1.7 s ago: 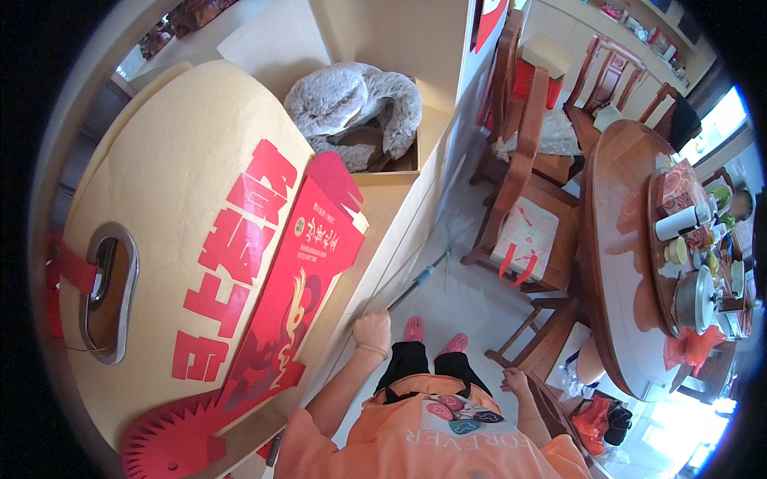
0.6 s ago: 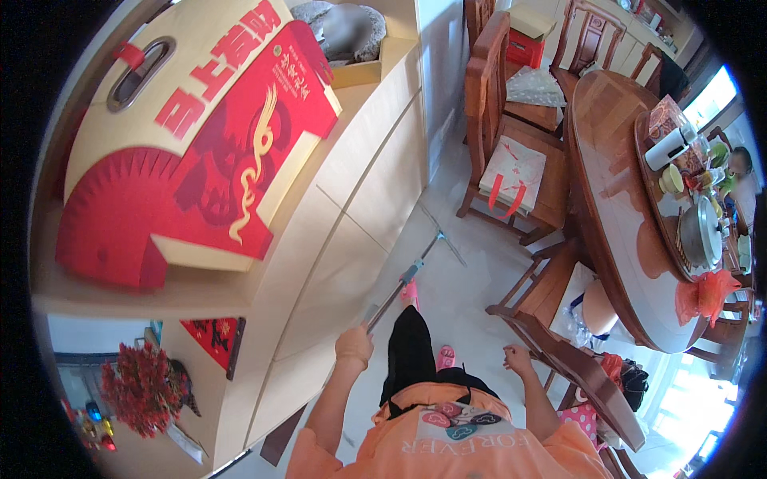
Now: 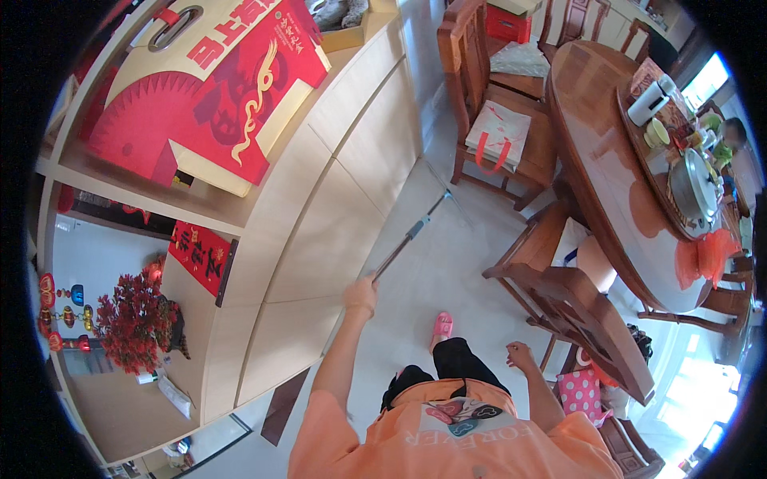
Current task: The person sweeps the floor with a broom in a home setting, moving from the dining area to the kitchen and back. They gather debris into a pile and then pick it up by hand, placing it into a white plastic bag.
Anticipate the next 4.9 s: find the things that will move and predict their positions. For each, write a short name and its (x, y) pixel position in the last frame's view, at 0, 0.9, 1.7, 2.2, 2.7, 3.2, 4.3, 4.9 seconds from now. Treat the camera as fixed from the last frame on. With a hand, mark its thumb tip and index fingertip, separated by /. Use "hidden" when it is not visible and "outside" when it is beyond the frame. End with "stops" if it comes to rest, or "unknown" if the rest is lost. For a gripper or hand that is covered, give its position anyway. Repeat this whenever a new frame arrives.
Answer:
squeegee broom with metal and teal handle: (415, 230) (431, 264) (451, 215) (427, 268) (398, 314) (399, 271) (400, 435) outside
left hand: (376, 282)/(374, 275) (368, 294)/(373, 286) (394, 250)/(398, 242) (377, 323)/(379, 312) (355, 376)/(354, 366) (372, 326)/(370, 317) outside/(394, 478) outside
right hand: (508, 348)/(505, 349) (494, 389)/(493, 389) (508, 380)/(505, 381) (495, 381)/(493, 381) (488, 381)/(485, 381) (483, 392)/(481, 391) (486, 420)/(487, 417) outside/(382, 478)

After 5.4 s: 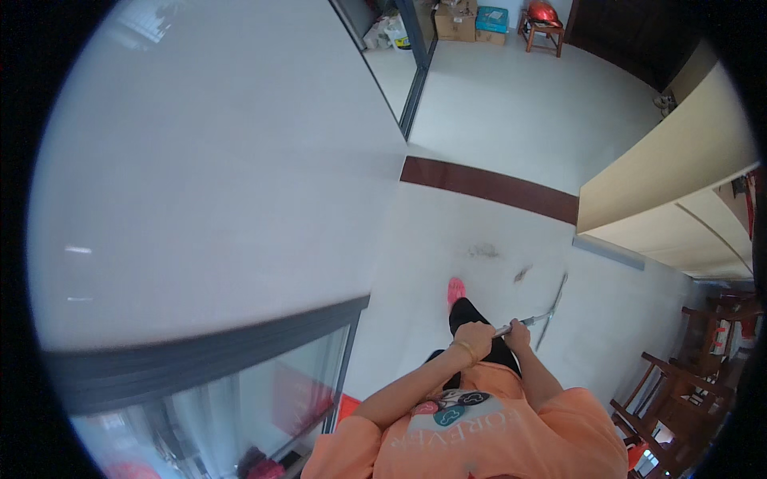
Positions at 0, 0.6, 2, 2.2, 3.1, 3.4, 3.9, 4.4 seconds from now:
squeegee broom with metal and teal handle: (523, 323) (444, 179) (482, 77) (496, 60) (531, 11) (566, 59) (525, 46) (537, 52)
left hand: (487, 337)/(488, 337) (387, 158)/(389, 158) (492, 21)/(491, 22) (503, 10)/(503, 10) outside (539, 17)/(540, 19) (487, 3)/(488, 7) (476, 10)/(475, 11)
right hand: (503, 333)/(511, 325) (421, 195)/(428, 195) (481, 86)/(485, 99) (487, 67)/(493, 81) (522, 32)/(526, 39) (543, 77)/(548, 81) (497, 53)/(498, 58) (504, 48)/(504, 51)

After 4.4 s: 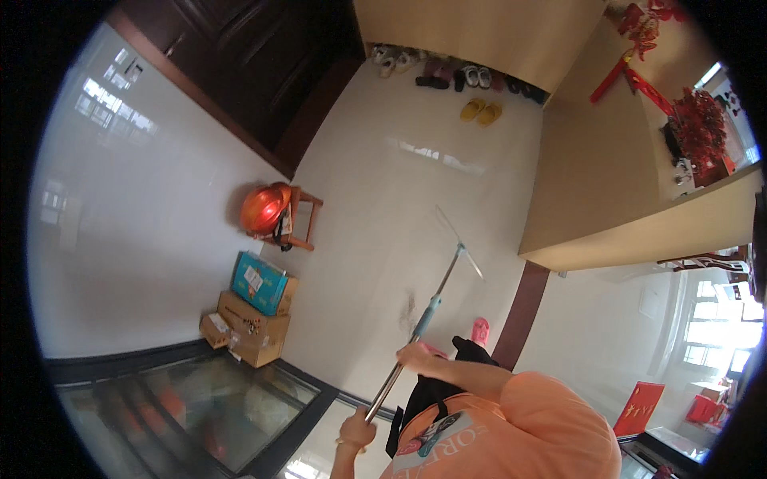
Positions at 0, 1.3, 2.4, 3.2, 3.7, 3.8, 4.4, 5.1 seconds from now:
squeegee broom with metal and teal handle: (425, 319) (517, 84) (452, 161) (397, 94) (373, 195) (366, 183) (350, 147) (423, 216)
left hand: (377, 420)/(368, 413) (500, 102)/(494, 102) (412, 202)/(400, 213) (400, 133)/(398, 144) (380, 268)/(377, 280) (375, 251)/(374, 264) (375, 190)/(376, 202) (488, 264)/(487, 278)
right hand: (405, 360)/(408, 359) (531, 229)/(527, 234) (543, 189)/(542, 193) (521, 170)/(523, 175) (475, 151)/(478, 154) (468, 146)/(471, 150) (494, 143)/(497, 147) (488, 149)/(491, 152)

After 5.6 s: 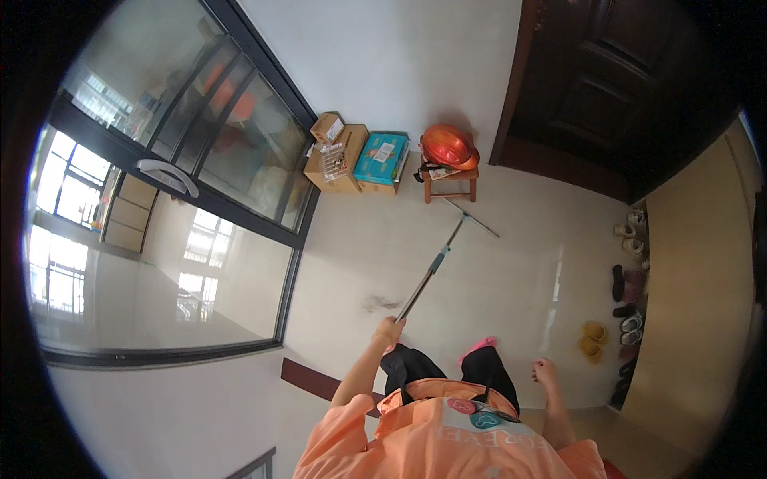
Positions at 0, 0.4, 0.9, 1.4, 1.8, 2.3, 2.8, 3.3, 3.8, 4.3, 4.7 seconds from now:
squeegee broom with metal and teal handle: (437, 261) (350, 327) (420, 323) (458, 344) (328, 339) (278, 334) (378, 345) (289, 337) (233, 333) (299, 296) (324, 290)
left hand: (404, 321)/(398, 327) (295, 385)/(292, 386) (351, 348)/(346, 344) (400, 357)/(404, 349) (266, 351)/(271, 343) (225, 348)/(229, 341) (341, 358)/(343, 355) (239, 346)/(242, 338) (198, 351)/(201, 343) (276, 355)/(278, 347) (272, 373)/(275, 370)
right hand: (533, 364)/(532, 365) (437, 368)/(438, 371) (420, 416)/(418, 419) (388, 456)/(386, 456) (366, 418)/(365, 421) (329, 410)/(332, 412) (333, 453)/(334, 453) (353, 422)/(353, 425) (311, 393)/(315, 392) (293, 336)/(306, 330) (334, 340)/(343, 326)

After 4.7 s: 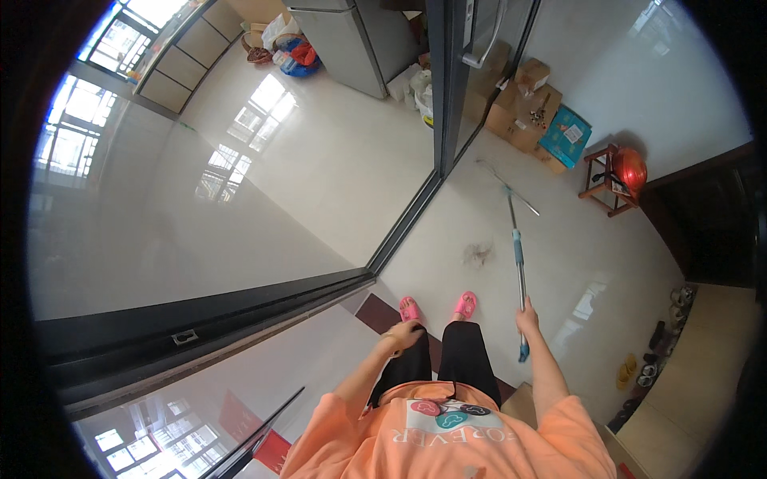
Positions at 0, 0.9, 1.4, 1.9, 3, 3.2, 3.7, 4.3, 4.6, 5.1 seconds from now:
squeegee broom with metal and teal handle: (518, 251) (492, 272) (383, 180) (314, 104) (207, 58) (192, 67) (171, 93) (199, 62) (193, 68) (209, 57)
left hand: (417, 334)/(414, 328) (403, 326)/(403, 324) (364, 258)/(367, 259) (306, 197)/(309, 200) (209, 113)/(213, 115) (211, 117)/(215, 116) (185, 108)/(188, 108) (184, 96)/(188, 96) (179, 96)/(181, 97) (176, 99)/(178, 100)
right hand: (516, 312)/(525, 297) (555, 335)/(553, 312) (463, 207)/(456, 195) (369, 98)/(371, 98) (226, 46)/(227, 47) (208, 53)/(210, 53) (183, 82)/(185, 81) (207, 41)/(208, 42) (203, 53)/(205, 52) (211, 44)/(215, 44)

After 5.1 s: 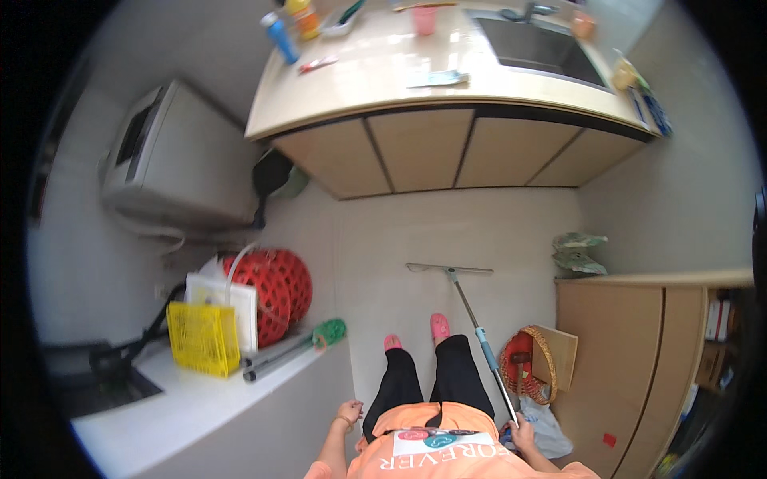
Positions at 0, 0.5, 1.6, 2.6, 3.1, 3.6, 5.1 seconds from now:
squeegee broom with metal and teal handle: (488, 352) (561, 255) (515, 318) (462, 331) (415, 371) (448, 381) (439, 476)
left hand: (360, 403)/(363, 404) (350, 404)/(352, 404) (388, 364)/(391, 365) (390, 355)/(388, 344) (351, 421)/(348, 409) (385, 467)/(385, 457) outside
right hand: (509, 423)/(513, 414) (563, 311)/(566, 309) (480, 352)/(479, 354) (453, 440)/(449, 439) (396, 407)/(395, 406) (449, 427)/(454, 429) outside

